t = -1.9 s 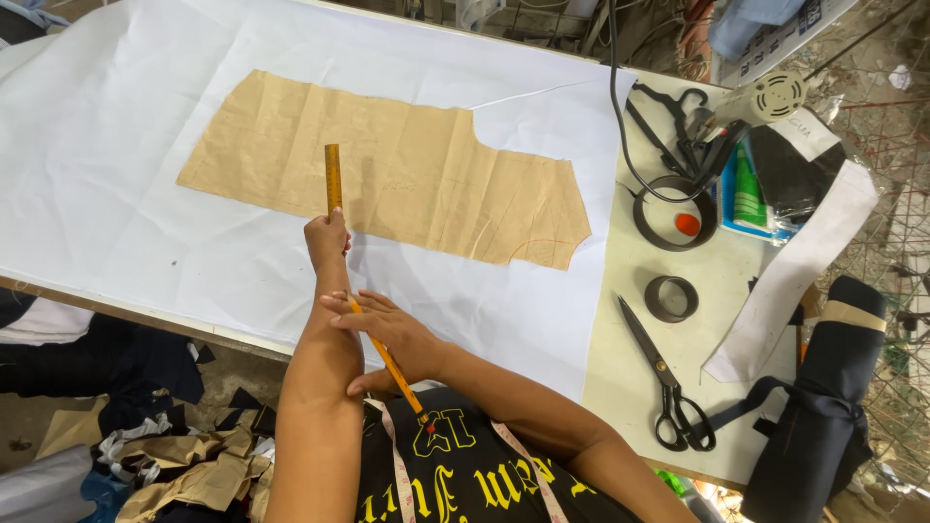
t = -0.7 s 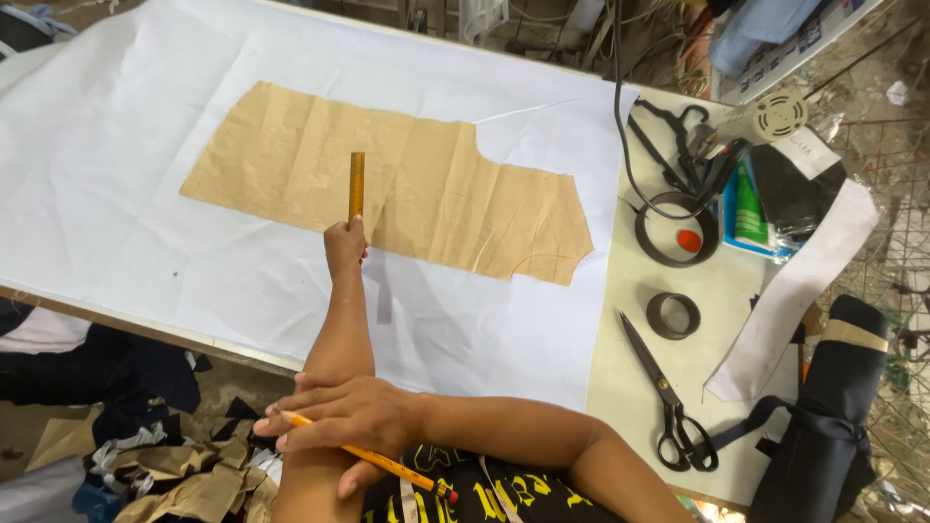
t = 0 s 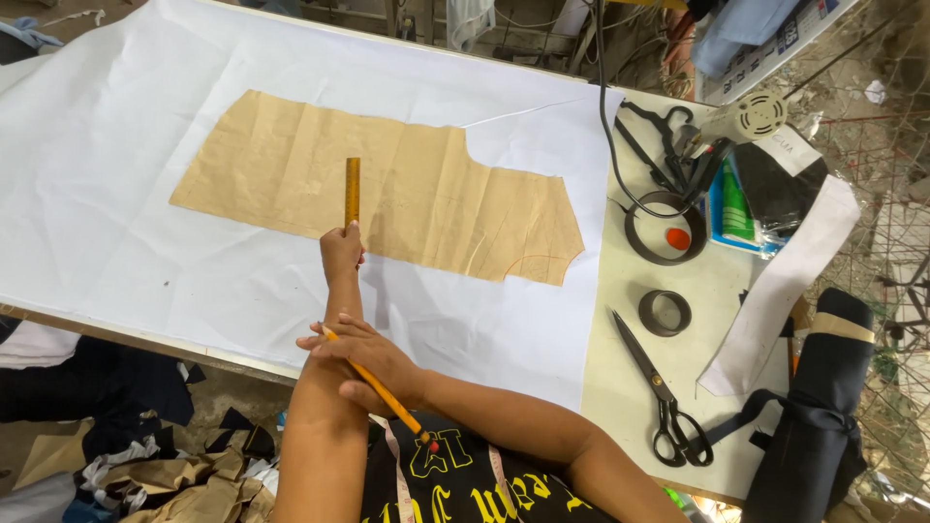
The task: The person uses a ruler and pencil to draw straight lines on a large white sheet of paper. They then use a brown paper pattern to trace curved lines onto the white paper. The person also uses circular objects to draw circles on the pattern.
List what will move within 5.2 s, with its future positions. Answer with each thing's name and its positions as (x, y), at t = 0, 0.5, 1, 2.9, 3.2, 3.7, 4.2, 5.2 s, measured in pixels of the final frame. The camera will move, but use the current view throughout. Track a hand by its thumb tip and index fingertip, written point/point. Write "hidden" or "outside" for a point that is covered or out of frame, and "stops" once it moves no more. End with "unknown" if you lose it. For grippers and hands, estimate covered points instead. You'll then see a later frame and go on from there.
wooden ruler: (352, 209) (359, 200) (352, 208) (276, 493) (310, 466) (270, 483) (73, 444) (56, 296)
yellow pencil: (378, 388) (380, 481) (389, 394) (595, 359) (533, 355) (459, 344) (370, 329) (244, 303)
left hand: (353, 225)/(361, 238) (358, 213)/(362, 234) (354, 224)/(358, 237) (304, 494)/(326, 515) (312, 478)/(323, 492) (277, 495)/(289, 502) (110, 445)/(108, 450) (59, 315)/(81, 322)
right hand: (341, 393)/(310, 353) (348, 522)/(285, 479) (354, 402)/(326, 356) (598, 329)/(555, 309) (527, 331)/(484, 323) (438, 319)/(415, 318) (351, 299)/(339, 294) (229, 295)/(223, 264)

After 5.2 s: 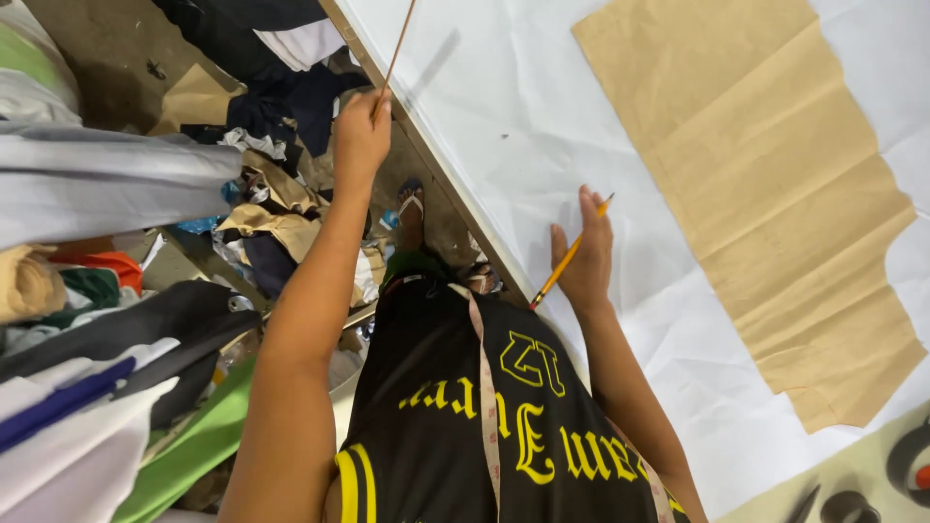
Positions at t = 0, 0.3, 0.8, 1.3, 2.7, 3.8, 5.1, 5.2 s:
wooden ruler: (391, 67) (391, 23) (414, 33) (493, 68) (412, 107) (411, 125) (648, 86) (651, 120)
yellow pencil: (571, 251) (570, 245) (574, 245) (665, 394) (513, 145) (537, 117) (684, 472) (684, 485)
left hand: (386, 96)/(391, 110) (409, 82)/(390, 71) (394, 96)/(391, 73) (405, 132)/(396, 113) (391, 146)/(384, 158) (389, 154)/(374, 168) (405, 54)/(408, 43) (400, 55)/(405, 36)
right hand: (558, 226)/(584, 196) (544, 223)/(589, 197) (557, 222)/(589, 201) (683, 372)/(708, 372) (496, 106)/(490, 83) (493, 80)/(490, 76) (701, 452)/(731, 464) (701, 464)/(728, 475)

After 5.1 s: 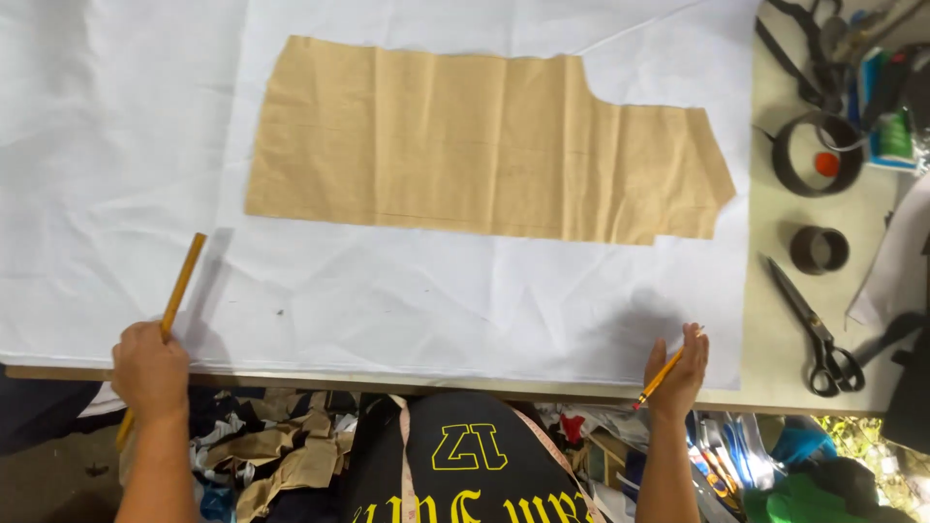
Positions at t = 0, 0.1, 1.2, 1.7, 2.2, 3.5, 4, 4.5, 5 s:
wooden ruler: (170, 315) (219, 321) hidden hidden (495, 303) stops
yellow pencil: (666, 369) (679, 376) (734, 259) (732, 262) (730, 266) (795, 317) (747, 345) (706, 338) (712, 330)
brown paper pattern: (480, 145) (480, 145) hidden hidden (480, 223) (470, 240) (490, 248) (485, 246) (489, 239)
right hand: (660, 341)/(687, 327) (673, 348)/(698, 333) (730, 257)/(729, 265) unknown

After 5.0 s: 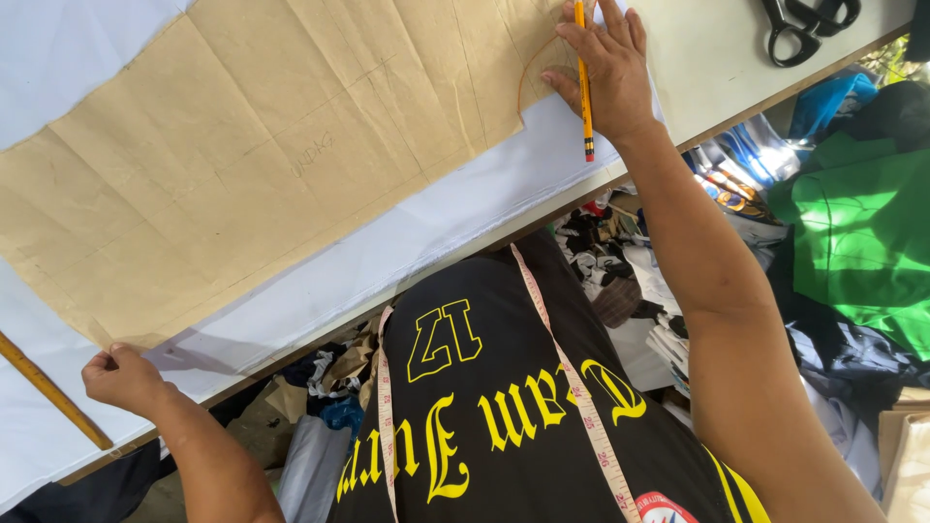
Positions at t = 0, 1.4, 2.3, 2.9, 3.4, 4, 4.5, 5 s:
yellow pencil: (584, 73) (584, 77) (612, 121) (595, 128) (601, 127) (602, 130) (593, 129) (593, 134)
brown paper pattern: (283, 134) (288, 132) (268, 147) (286, 144) (294, 149) (292, 160) (297, 139) (288, 157)
left hand: (110, 348)/(110, 351) (122, 346)/(122, 351) (114, 348)/(114, 352) (116, 345)/(117, 352) (121, 346)/(125, 351) (115, 348)/(118, 351) (125, 345)/(120, 345) (136, 350)/(132, 357)
right hand: (542, 69)/(559, 34) (542, 76)/(559, 39) (605, 92)/(603, 64) (594, 105)/(587, 83) (600, 108)/(592, 90) (592, 112)/(592, 95) (580, 113)/(587, 90) (588, 110)/(588, 94)

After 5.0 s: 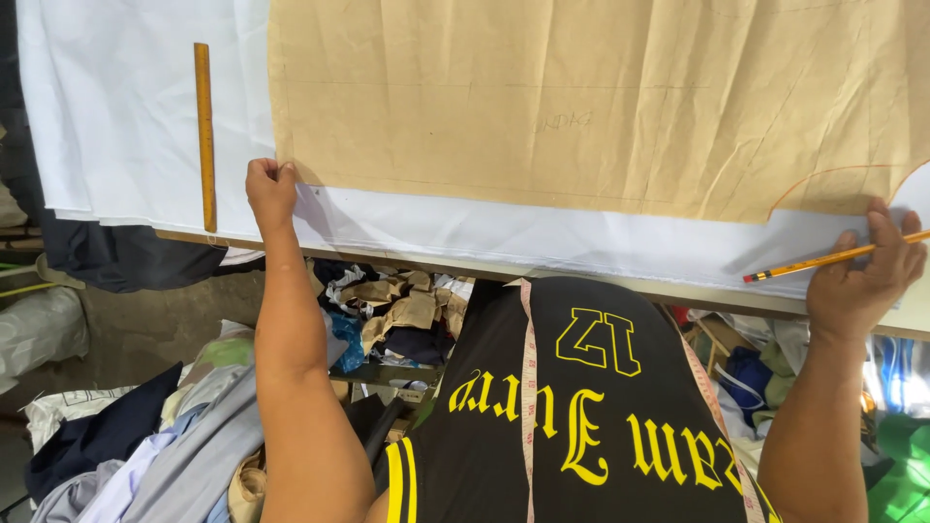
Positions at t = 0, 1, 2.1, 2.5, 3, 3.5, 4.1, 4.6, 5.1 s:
yellow pencil: (843, 256) (852, 253) (848, 259) (848, 258) (835, 252) (832, 245) outside outside outside
brown paper pattern: (552, 94) (552, 93) (522, 103) (522, 103) (533, 108) (551, 96) (546, 104) (551, 89) (551, 89)
left hand: (286, 164)/(278, 167) (284, 164)/(282, 170) (277, 169)/(274, 174) (271, 168)/(272, 175) (516, 102)/(504, 72) (831, 191)/(876, 140) (828, 188)/(879, 138) (827, 189)/(874, 138) (827, 189)/(869, 130)
right hand: (855, 232)/(872, 218) (859, 233)/(874, 219) (858, 241)/(870, 224) (858, 242)/(870, 223) (843, 233)/(855, 215) (836, 230)/(854, 210) outside outside outside

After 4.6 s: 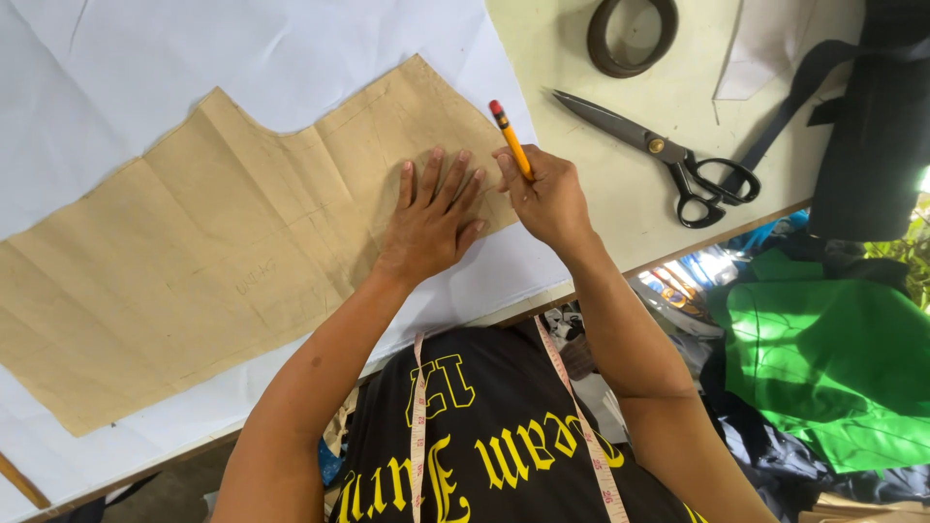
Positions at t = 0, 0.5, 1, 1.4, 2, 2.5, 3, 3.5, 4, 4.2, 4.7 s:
yellow pencil: (513, 144) (551, 122) (537, 134) (514, 123) (532, 111) (542, 110) (547, 112) stops
left hand: (483, 221)/(483, 172) (483, 223)/(475, 169) (481, 222)/(475, 169) (485, 219)/(475, 168) (502, 211)/(494, 160) (511, 209)/(501, 156) (480, 210)/(459, 151) (467, 209)/(451, 154) stops
right hand: (500, 154)/(495, 160) (531, 137)/(494, 137) (523, 141)/(522, 134) (512, 147)/(516, 134) (533, 138)/(536, 125) (540, 135)/(544, 121) (543, 136)/(548, 117) stops

